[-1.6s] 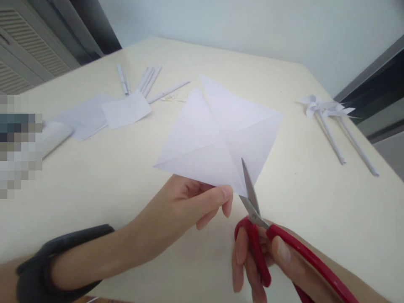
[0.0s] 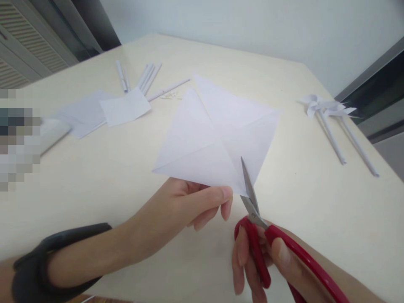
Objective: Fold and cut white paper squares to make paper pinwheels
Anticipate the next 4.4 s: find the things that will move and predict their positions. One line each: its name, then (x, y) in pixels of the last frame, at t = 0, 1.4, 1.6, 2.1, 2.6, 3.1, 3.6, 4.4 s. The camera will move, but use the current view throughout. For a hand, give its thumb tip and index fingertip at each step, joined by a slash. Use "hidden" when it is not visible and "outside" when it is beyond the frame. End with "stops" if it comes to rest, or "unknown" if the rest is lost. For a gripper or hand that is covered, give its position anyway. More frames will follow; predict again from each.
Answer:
creased white paper square: (218, 138) (216, 145) (218, 148) (218, 148) (219, 151) stops
left hand: (229, 190)/(221, 223) (230, 196)/(218, 229) (233, 197)/(220, 228) (231, 197)/(217, 227) (231, 202)/(217, 233) (232, 203)/(219, 233) (234, 203)/(222, 230) (234, 202)/(215, 231)
right hand: (268, 236)/(246, 295) (278, 246)/(244, 290) (280, 249)/(240, 285) (278, 246)/(237, 281) (276, 247)/(234, 266) (272, 256)/(236, 282) (266, 250)/(236, 285) unknown

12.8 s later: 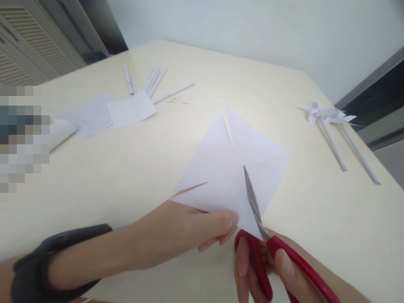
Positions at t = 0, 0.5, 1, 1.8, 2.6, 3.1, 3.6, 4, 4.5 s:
creased white paper square: (234, 170) (235, 171) (235, 172) (234, 174) (234, 175) (234, 175) (235, 176) (237, 180) (236, 180)
left hand: (233, 215)/(210, 244) (232, 218)/(211, 246) (232, 215)/(209, 242) (234, 209)/(212, 239) (231, 213)/(215, 239) (233, 211)/(215, 240) (230, 216)/(215, 240) (230, 220)/(218, 247) (232, 219)/(220, 249)

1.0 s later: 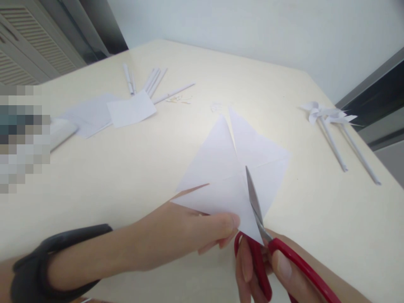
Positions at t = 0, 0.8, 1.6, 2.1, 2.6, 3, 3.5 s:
creased white paper square: (235, 172) (235, 174) (235, 175) (235, 175) (236, 176) (238, 180) (237, 180)
left hand: (233, 216)/(210, 243) (235, 210)/(213, 240) (232, 213)/(216, 239) (234, 212)/(216, 240) (231, 216)/(215, 241) (231, 221)/(219, 248) (233, 219)/(221, 250)

